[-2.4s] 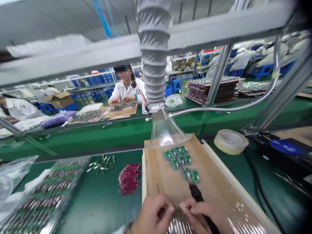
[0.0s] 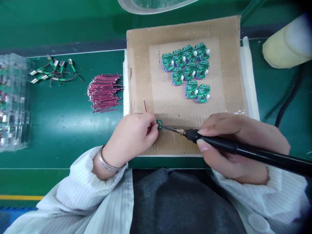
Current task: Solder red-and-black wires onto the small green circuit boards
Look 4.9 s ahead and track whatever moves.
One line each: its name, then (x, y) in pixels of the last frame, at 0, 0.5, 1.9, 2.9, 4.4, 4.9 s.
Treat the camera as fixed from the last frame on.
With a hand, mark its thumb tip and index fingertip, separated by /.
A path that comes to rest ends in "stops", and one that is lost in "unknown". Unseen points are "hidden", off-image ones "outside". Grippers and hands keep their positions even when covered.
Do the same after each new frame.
black soldering iron: (236, 148) hidden (243, 147) (240, 148) hidden hidden

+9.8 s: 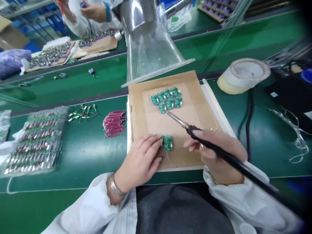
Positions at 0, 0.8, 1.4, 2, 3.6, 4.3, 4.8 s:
black soldering iron: hidden (188, 151) (187, 153) (177, 157) (195, 167) stops
small green circuit board: (161, 142) (154, 145) stops
left hand: (161, 159)/(166, 142) (114, 137)/(115, 138) (116, 138)/(117, 139) (148, 149)/(149, 153) stops

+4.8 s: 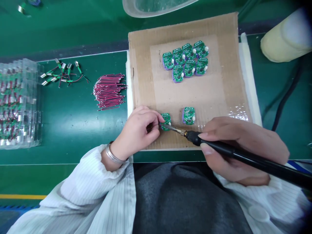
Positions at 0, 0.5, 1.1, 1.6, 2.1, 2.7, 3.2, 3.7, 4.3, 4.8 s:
black soldering iron: (233, 153) (236, 155) (232, 153) (234, 156) (218, 127) (183, 134) (182, 130) (186, 129) (231, 132) (246, 127)
small green circuit board: (165, 121) (165, 120) (165, 121) (166, 121) (165, 121) (161, 126) (162, 126) (162, 125) (173, 121) (173, 121)
red-and-black wire: (158, 125) (158, 125) (158, 125) (158, 125) (157, 125) (154, 114) (155, 114) (154, 113) (156, 109) (156, 109)
small USB connector board with leads: hidden hidden hidden hidden hidden hidden hidden (50, 40) (173, 119) (180, 121)
left hand: (155, 127)/(157, 131) (155, 127)/(157, 131) (155, 127)/(158, 132) (156, 127)/(157, 131) (156, 127)/(157, 131) (95, 106)/(96, 104) (82, 65)/(76, 63) (46, 44)/(52, 46) (164, 121)/(163, 118) (172, 124)/(173, 124)
right hand: (204, 141)/(205, 141) (206, 145)/(205, 144) (203, 144)/(203, 143) (207, 144)/(206, 144) (198, 122)/(192, 113) (181, 128)/(168, 129) (175, 129)/(166, 127) (177, 127)/(170, 124) (178, 125)/(201, 112) (185, 126)/(213, 111)

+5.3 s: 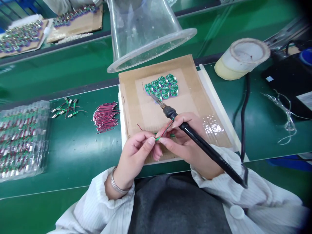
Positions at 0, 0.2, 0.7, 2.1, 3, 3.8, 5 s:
black soldering iron: (196, 137) (199, 138) (197, 142) (201, 140) (192, 144) (168, 149) (207, 155)
small green circuit board: (154, 137) (154, 137) (154, 137) (154, 137) (154, 137) (150, 143) (154, 142)
small USB connector board with leads: (158, 138) (159, 139) (157, 138) (158, 137) (154, 142) (145, 145) hidden
left hand: (154, 139)/(158, 145) (156, 141)/(158, 148) (155, 143)/(157, 142) (156, 142)/(158, 143) (155, 146)/(156, 151) (145, 146)/(146, 150) (150, 144)/(149, 149)
right hand: (160, 140)/(174, 130) (163, 139)/(177, 129) (161, 138)/(171, 132) (163, 136)/(174, 126) (159, 143)/(167, 134) (157, 144)/(153, 139) (189, 153)/(191, 148)

